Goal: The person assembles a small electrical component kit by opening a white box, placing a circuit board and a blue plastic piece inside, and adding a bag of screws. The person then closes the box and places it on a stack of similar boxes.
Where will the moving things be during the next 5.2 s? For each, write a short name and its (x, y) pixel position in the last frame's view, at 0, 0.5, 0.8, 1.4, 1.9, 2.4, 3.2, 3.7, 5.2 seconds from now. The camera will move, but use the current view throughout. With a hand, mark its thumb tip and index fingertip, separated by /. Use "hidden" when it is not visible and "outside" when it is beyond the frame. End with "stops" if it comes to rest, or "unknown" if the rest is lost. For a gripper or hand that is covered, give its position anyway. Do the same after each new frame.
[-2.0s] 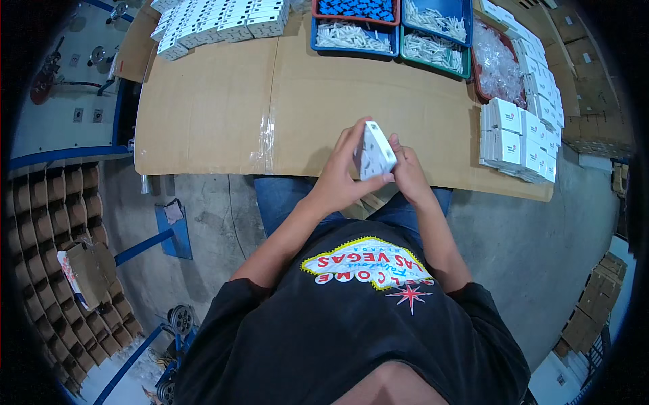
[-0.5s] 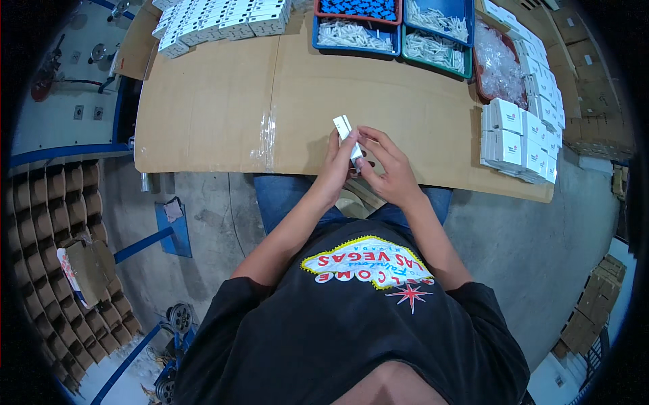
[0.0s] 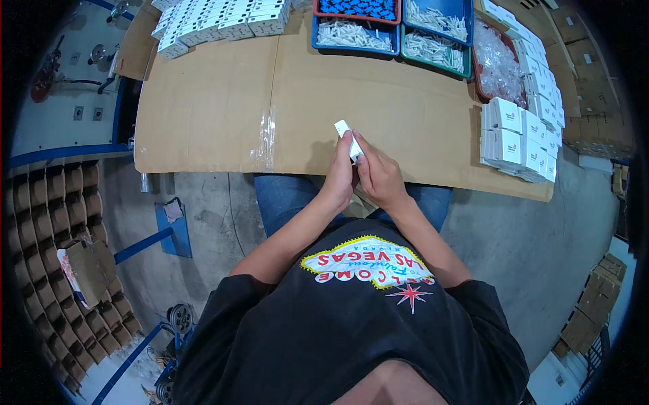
white square switch base with terminals: (347, 141) (353, 149) (373, 157) (365, 145) (361, 143) (357, 145) (359, 145) (372, 140) (346, 143)
plain white square cover plate: (352, 140) (358, 148) (383, 153) (371, 146) (367, 141) (367, 145) (366, 144) (379, 135) (353, 141)
left hand: (344, 132)/(361, 141) (353, 139)/(361, 139) (381, 181)/(365, 119) (358, 130)/(383, 142) (356, 131)/(379, 141) (346, 126)/(365, 131) (354, 139)/(373, 142) (375, 147)/(367, 129) (337, 129)/(358, 134)
right hand: (360, 158)/(358, 133) (373, 154)/(363, 141) (385, 139)/(369, 138) (367, 159)/(370, 126) (375, 150)/(369, 126) (361, 173)/(371, 122) (369, 164)/(371, 127) (396, 144)/(374, 124) (369, 153)/(362, 136)

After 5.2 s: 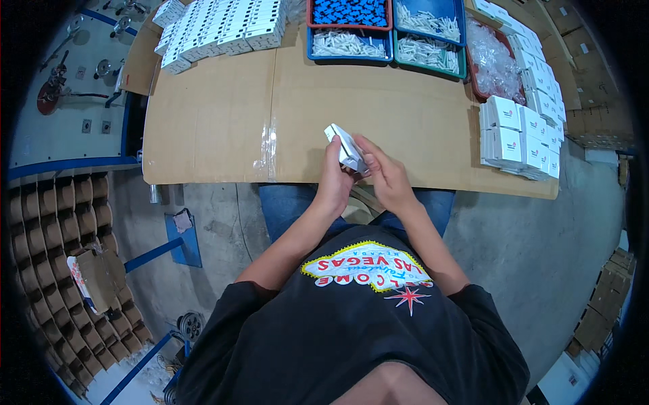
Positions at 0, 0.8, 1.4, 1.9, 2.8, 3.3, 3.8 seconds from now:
white square switch base with terminals: (343, 151) (374, 154) (370, 153) (366, 150) (361, 150) (359, 145) (365, 148)
plain white square cover plate: (350, 148) (381, 153) (377, 153) (373, 149) (368, 148) (367, 144) (374, 147)
left hand: (333, 137)/(355, 141) (378, 182)/(362, 122) (355, 134)/(383, 145) (358, 137)/(380, 141) (353, 137)/(375, 143) (353, 142)/(371, 145) (364, 146)/(362, 130)
right hand: (365, 159)/(358, 142) (387, 143)/(377, 130) (362, 167)/(370, 129) (362, 167)/(372, 129) (367, 159)/(369, 129) (372, 164)/(369, 130) (381, 169)/(378, 127)

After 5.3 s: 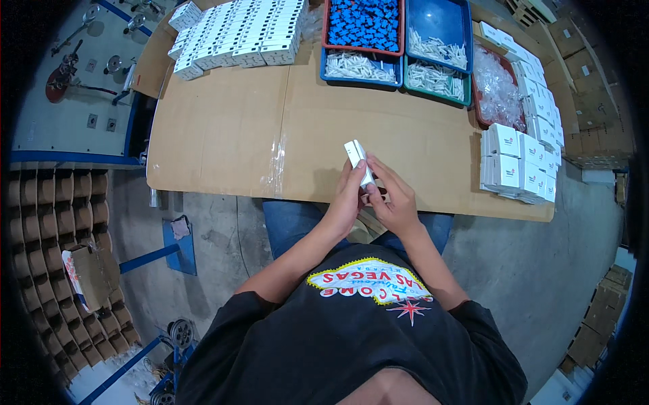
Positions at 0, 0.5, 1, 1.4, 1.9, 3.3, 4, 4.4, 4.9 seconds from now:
white square switch base with terminals: (357, 164) (353, 163) (352, 165) (347, 168) (356, 176) (364, 195) (345, 222) (356, 237) (366, 222)
plain white square cover plate: (363, 162) (359, 161) (358, 163) (354, 166) (364, 172) (369, 193) (354, 220) (365, 237) (376, 219)
left hand: (357, 161)/(369, 162) (358, 163)/(359, 157) (356, 162)/(364, 162) (346, 164)/(356, 159) (363, 186)/(346, 141) (360, 187)/(381, 189) (341, 221)/(350, 195) (363, 269)/(345, 197) (378, 252)/(351, 174)
right hand: (368, 187)/(371, 160) (367, 185)/(367, 161) (369, 183)/(366, 162) (370, 182)/(364, 163) (394, 168)/(384, 174) (364, 215)/(370, 178) (350, 252)/(357, 204) (355, 268)/(371, 216) (364, 235)/(380, 198)

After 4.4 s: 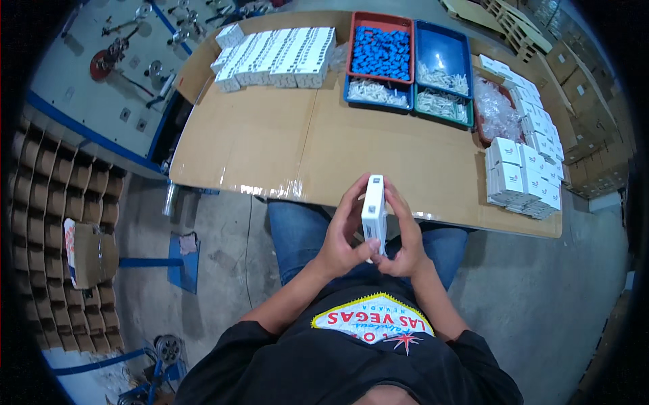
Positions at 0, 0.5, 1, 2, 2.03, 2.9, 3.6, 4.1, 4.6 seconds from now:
white square switch base with terminals: (372, 213) (382, 200) (360, 190) (362, 190) (362, 191) (358, 197) (362, 200) (383, 207) (374, 203)
plain white square cover plate: (381, 213) (391, 198) (369, 185) (369, 190) (369, 190) (366, 195) (371, 198) (387, 206) (381, 203)
left hand: (379, 241)/(363, 176) (394, 226)/(369, 159) (348, 178)/(369, 181) (357, 187)/(374, 192) (357, 188)/(374, 193) (349, 186)/(371, 190) (358, 192)/(368, 189) (381, 231)/(375, 179) (363, 190)/(384, 199)
right hand: (370, 252)/(387, 190) (379, 223)/(394, 181) (371, 215)/(377, 182) (372, 212)/(374, 185) (371, 211)/(374, 184) (381, 202)/(376, 185) (395, 193)/(385, 197) (380, 203)/(384, 182) (364, 222)/(376, 184)

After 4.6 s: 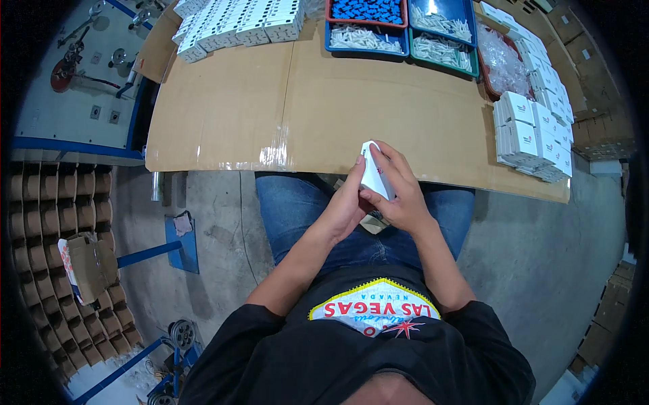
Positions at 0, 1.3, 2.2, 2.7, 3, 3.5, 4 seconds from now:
white square switch base with terminals: (372, 173) (360, 123) (361, 116) stops
plain white square cover plate: (380, 171) (404, 127) (414, 123) stops
left hand: (357, 156)/(383, 163) (374, 141)/(334, 107) (373, 141)/(337, 106) (372, 143)/(334, 108) (373, 145)/(336, 110) stops
right hand: (361, 194)/(372, 147) (400, 142)/(412, 129) (403, 142)/(417, 130) (430, 125)/(437, 117) (456, 61)/(457, 59) (454, 29)/(452, 27) (455, 30)/(456, 29)

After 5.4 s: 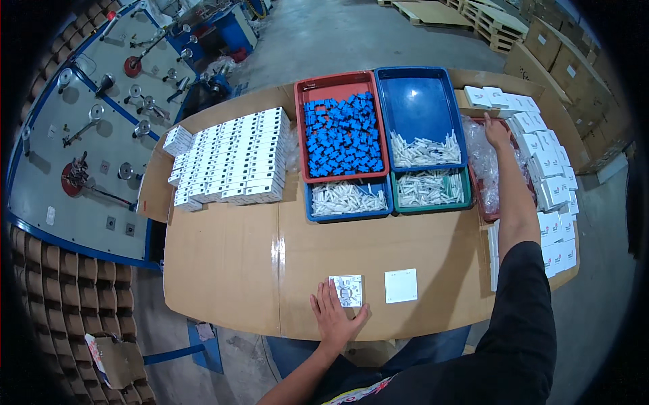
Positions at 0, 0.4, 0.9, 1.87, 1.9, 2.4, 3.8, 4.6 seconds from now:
small clear plastic bag: hidden (493, 113) (416, 283) (367, 321) (369, 324) (369, 326) (359, 320) (366, 321)
left hand: (365, 308)/(328, 282) (365, 307)/(327, 282) (382, 308)/(380, 294) (347, 320)/(354, 318) (348, 321)/(355, 318) (350, 321)/(358, 322) (362, 329)/(363, 322) (363, 331)/(363, 328)
right hand: (482, 113)/(488, 116) (503, 111)/(503, 110) (429, 290)/(434, 269) (410, 308)/(402, 308) (400, 312)/(393, 312) (383, 317)/(380, 317) (366, 335)/(369, 325) (372, 327)/(370, 324)

